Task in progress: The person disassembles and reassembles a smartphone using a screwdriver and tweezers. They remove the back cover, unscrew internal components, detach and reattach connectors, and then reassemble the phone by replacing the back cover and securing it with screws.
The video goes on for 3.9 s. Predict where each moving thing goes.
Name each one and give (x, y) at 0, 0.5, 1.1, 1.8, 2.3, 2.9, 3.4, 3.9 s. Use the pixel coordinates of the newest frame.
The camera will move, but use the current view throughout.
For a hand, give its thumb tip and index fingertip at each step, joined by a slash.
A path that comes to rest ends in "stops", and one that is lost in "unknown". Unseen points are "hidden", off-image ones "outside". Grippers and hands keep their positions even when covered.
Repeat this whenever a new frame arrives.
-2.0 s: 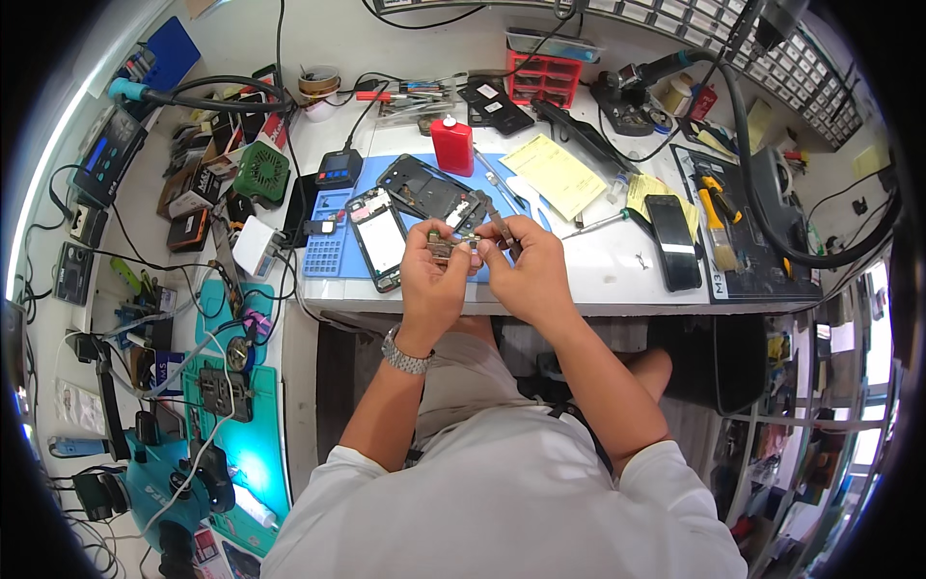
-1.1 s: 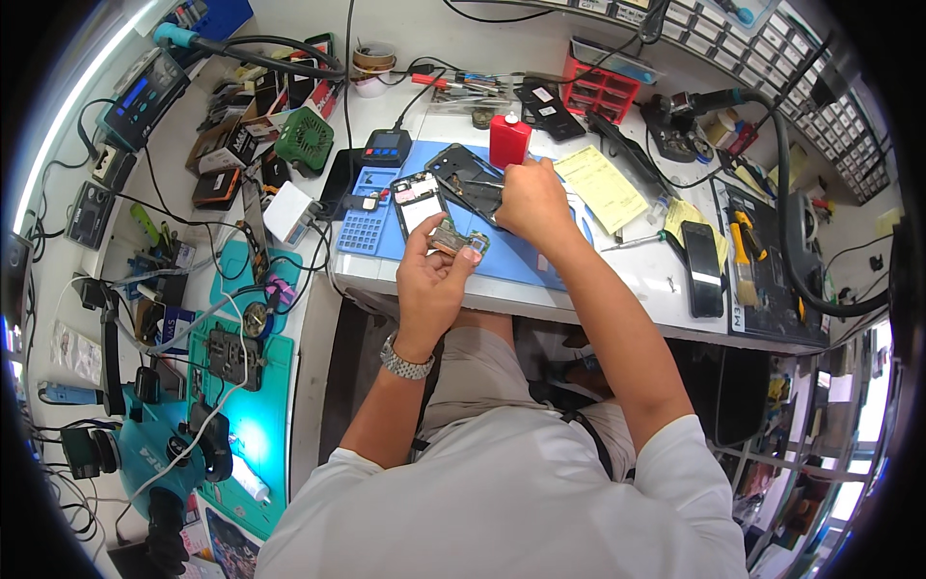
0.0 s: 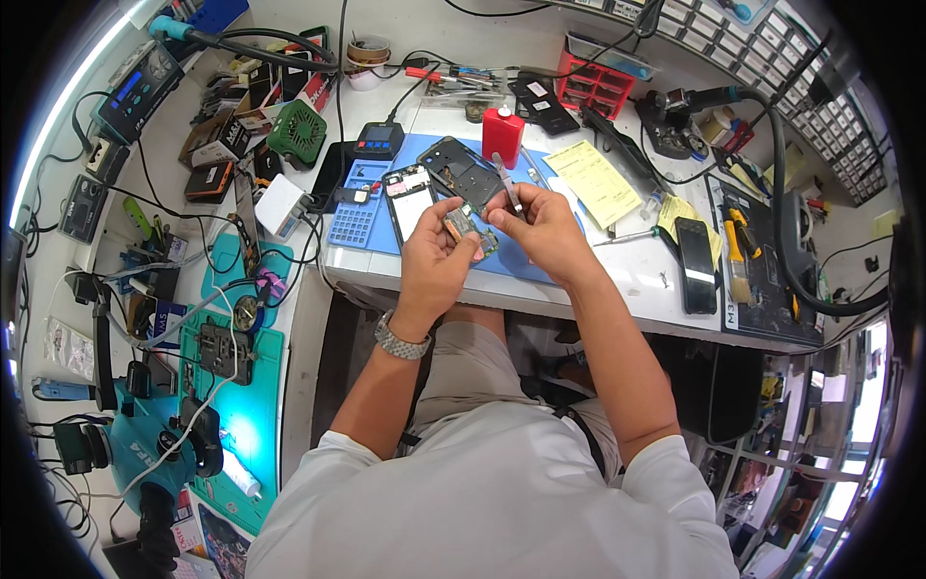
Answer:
phone motherboard with copper foil: (470, 230) (472, 228) (468, 230) (466, 237) (488, 269) (523, 215) (562, 215) (526, 255)
opened phone body with white battery: (411, 203) (411, 203) (411, 203) (411, 203) (411, 203) (419, 214) (411, 208) (519, 315)
metal tweezers: (508, 187) (518, 214) (516, 217) (511, 225) (539, 243) (586, 211) (623, 229) (584, 249)
left hand: (474, 235)/(463, 201) (480, 235)/(471, 204) (477, 235)/(470, 208) (479, 247)/(470, 218) (473, 263)/(494, 243) (431, 219)/(372, 203) (414, 203)/(390, 195) (510, 317)/(507, 278)
right hand: (490, 220)/(489, 212) (490, 231)/(498, 219) (487, 236)/(497, 224) (488, 244)/(494, 231) (509, 260)/(505, 249) (545, 218)/(547, 217) (584, 220)/(584, 217) (554, 256)/(554, 249)

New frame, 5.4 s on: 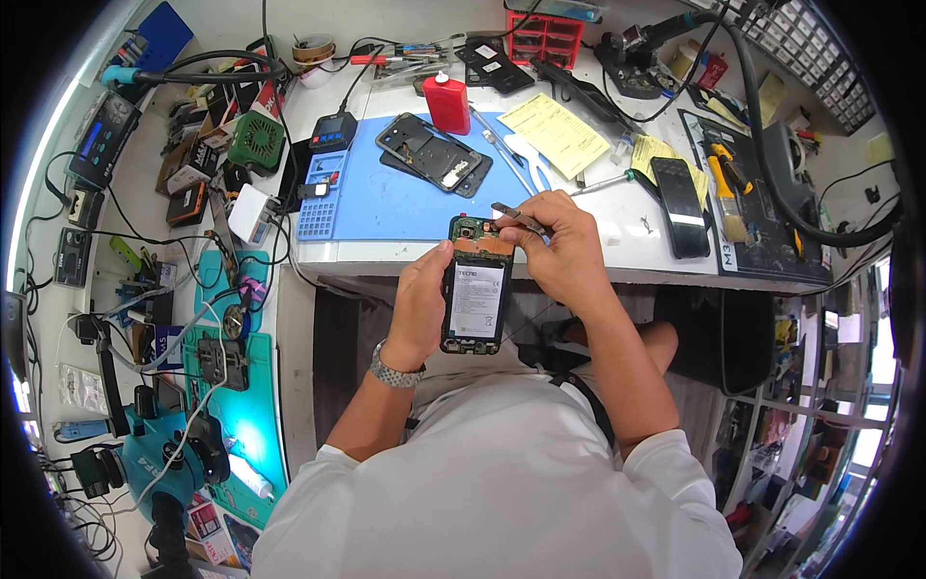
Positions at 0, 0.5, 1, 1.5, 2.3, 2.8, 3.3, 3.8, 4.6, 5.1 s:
phone motherboard with copper foil: (482, 237) (486, 245) (490, 251) (475, 245) (469, 241) (467, 239) (462, 240) (460, 243) (461, 253) (467, 257)
metal tweezers: (524, 220) (526, 216) (503, 225) (519, 224) (527, 225) (525, 231) (521, 233) (518, 241) (520, 249) (507, 245)
left hand: (441, 240)/(476, 243) (453, 245)/(487, 256) (479, 260)/(489, 271) (452, 247)/(477, 258) (445, 247)/(467, 260) (463, 255)/(471, 248) (471, 259)/(468, 246) (467, 259)/(464, 247) (470, 271)/(466, 257) (476, 274)/(472, 261)
right hand: (509, 234)/(506, 226) (511, 241)/(513, 225) (487, 250)/(485, 240) (493, 252)/(498, 246) (493, 250)/(492, 234) (490, 262)/(496, 247) (487, 268)/(492, 249) (487, 272)/(492, 256) (485, 278)/(493, 266) (483, 272)/(491, 266)

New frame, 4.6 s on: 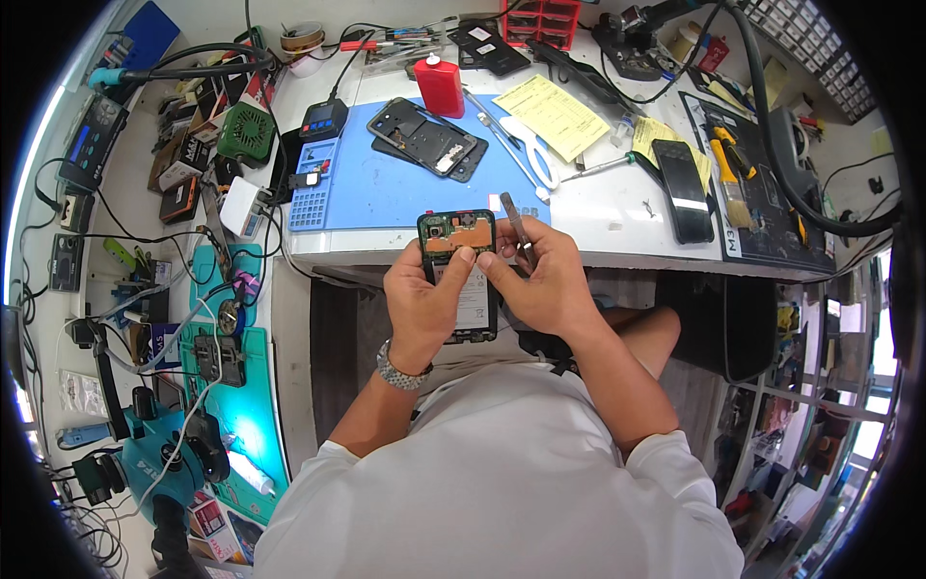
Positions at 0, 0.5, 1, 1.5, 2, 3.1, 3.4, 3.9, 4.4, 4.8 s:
phone motherboard with copper foil: (457, 233) (463, 237) (459, 228) (460, 228) (470, 238) (380, 191) (391, 194) (372, 196) (413, 235) (442, 246)
opened phone body with white battery: (463, 279) (464, 278) (465, 271) (466, 274) (470, 276) (417, 233) (428, 237) (405, 238) (437, 274) (460, 286)
metal tweezers: (518, 229) (505, 224) (513, 228) (516, 232) (521, 230) (578, 194) (545, 210) (514, 168) (571, 189) (595, 225)
left hand: (466, 252)/(462, 237) (472, 255)/(468, 241) (470, 252)/(467, 230) (470, 252)/(467, 231) (477, 260)/(472, 240) (414, 230)/(400, 205) (421, 232)/(406, 209) (406, 245)/(380, 217) (436, 251)/(418, 232) (453, 245)/(456, 237)
right hand: (482, 259)/(491, 246) (480, 253)/(489, 246) (485, 255)/(486, 233) (486, 252)/(488, 239) (491, 254)/(497, 249) (544, 202)/(539, 200) (513, 226)/(510, 222) (491, 184)/(493, 182) (574, 176)/(548, 183) (588, 217)/(579, 207)

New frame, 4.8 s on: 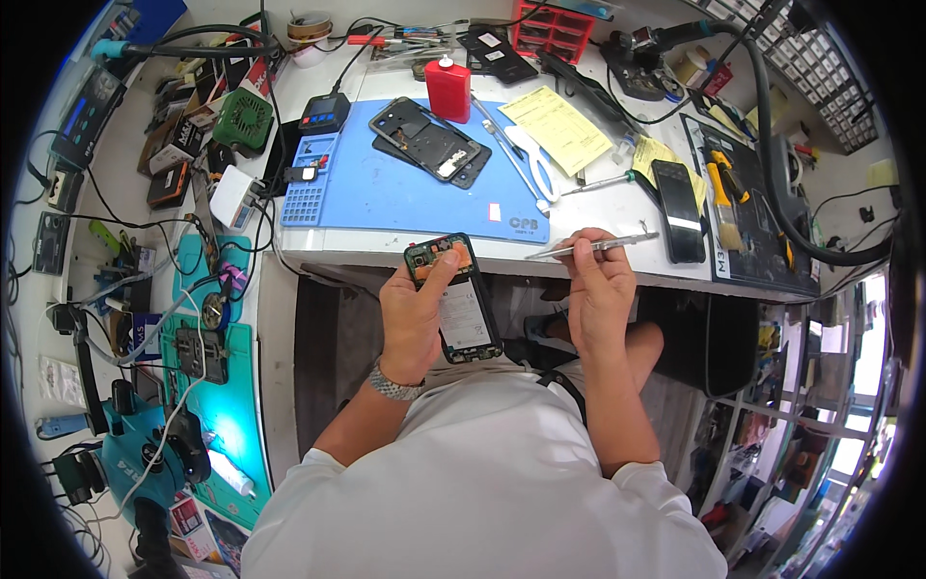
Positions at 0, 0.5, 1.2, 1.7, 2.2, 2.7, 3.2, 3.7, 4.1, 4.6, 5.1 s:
phone motherboard with copper foil: (438, 258) (472, 266) (454, 299) stops
opened phone body with white battery: (454, 300) (481, 314) (481, 341) stops
metal tweezers: (593, 246) (524, 238) (591, 250) (588, 274) (571, 278) (558, 279) (563, 284) (564, 287) (564, 288) (565, 292) (566, 303)
left hand: (450, 258)/(453, 250) (464, 271)/(476, 262) (462, 290)/(466, 286) (461, 284)/(471, 289) (473, 300)/(477, 289) (481, 312)/(479, 297) (484, 316)/(478, 306) stops
right hand: (587, 238)/(579, 227) (494, 261)/(495, 269) (584, 246)/(557, 247) (571, 276)/(572, 264) (543, 281)/(546, 270) (527, 286)/(531, 275) (526, 292)/(531, 280) (521, 299)/(532, 283) (525, 299)/(534, 283) (525, 301)/(533, 286) (521, 311)/(532, 297)

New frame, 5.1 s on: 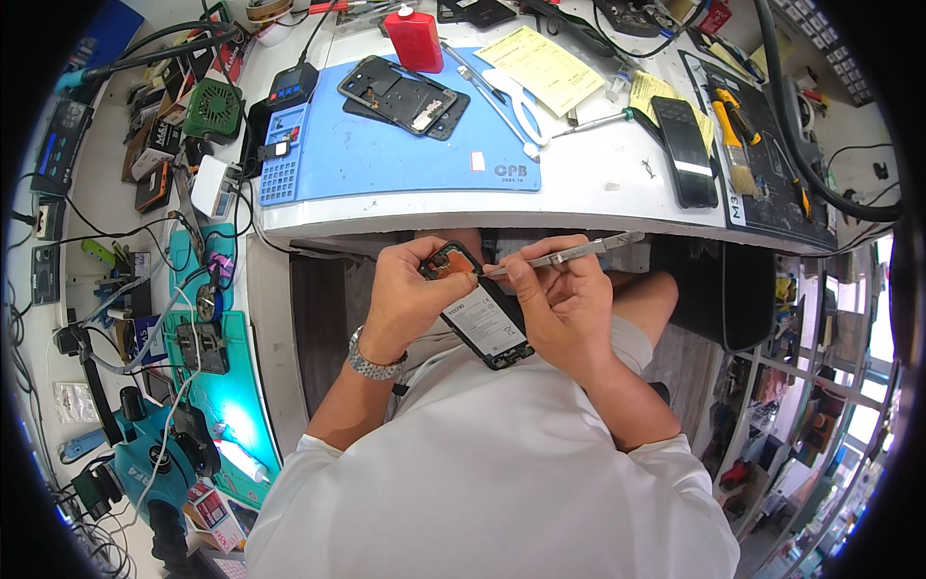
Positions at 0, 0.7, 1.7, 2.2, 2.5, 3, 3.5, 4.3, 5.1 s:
phone motherboard with copper foil: (449, 262) (450, 264) (450, 264) (452, 264) (450, 265) (412, 225) (413, 193) (363, 189) (332, 186)
opened phone body with white battery: (479, 308) (480, 310) (480, 310) (481, 310) (482, 312) (458, 268) (446, 239) (402, 232) (373, 221)
metal tweezers: (564, 256) (565, 259) (566, 264) (570, 264) (590, 256) (545, 239) (542, 230) (455, 110) (435, 90)
left hand: (469, 278)/(464, 271) (470, 281)/(465, 270) (473, 280)/(466, 271) (474, 279)/(468, 271) (469, 278)/(465, 269) (427, 222)/(421, 208) (479, 222)/(434, 193) (391, 225)/(384, 198) (367, 223)/(354, 196)
right hand: (514, 268)/(526, 251) (516, 271)/(528, 254) (516, 273)/(528, 256) (520, 271)/(532, 254) (544, 263)/(553, 245) (519, 275)/(511, 272) (498, 265)/(500, 263) (432, 137)/(450, 106) (410, 121)/(435, 91)

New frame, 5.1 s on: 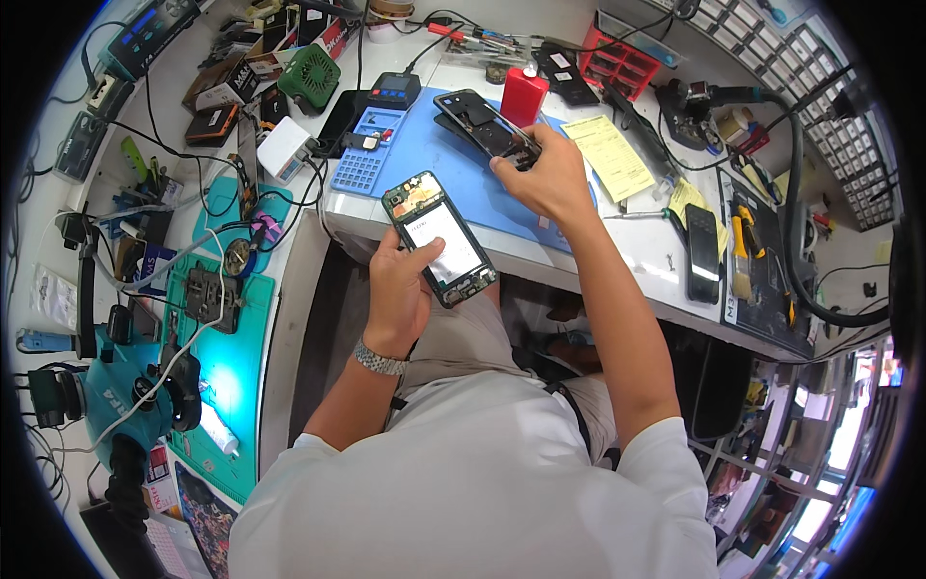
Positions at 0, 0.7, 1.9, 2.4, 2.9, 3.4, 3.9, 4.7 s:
phone motherboard with copper foil: (414, 195) (416, 172) (413, 125) (420, 121) (445, 135) (490, 167) (536, 203) (534, 221)
opened phone body with white battery: (440, 240) (447, 209) (442, 156) (449, 154) (476, 174) (493, 206) (517, 256) (526, 265)
metal tweezers: (522, 146) (536, 161) (569, 137) (587, 136) (521, 203) (520, 241) (556, 238) (522, 245)
black phone midframe: (486, 130) (494, 139) (525, 103) (537, 97) (493, 157) (493, 200) (500, 249) (466, 278)
left hand: (436, 240)/(428, 212) (444, 214)/(440, 181) (444, 160)/(434, 132) (448, 160)/(437, 133) (465, 167)/(479, 146) (477, 184)/(489, 180) (498, 232)/(509, 223) (515, 260)/(518, 259)
right hand: (496, 165)/(519, 146) (508, 175)/(530, 166) (566, 134)/(542, 142) (581, 140)/(554, 143) (496, 221)/(517, 202) (502, 244)/(537, 213) (529, 253)/(528, 241) (532, 264)/(537, 243)

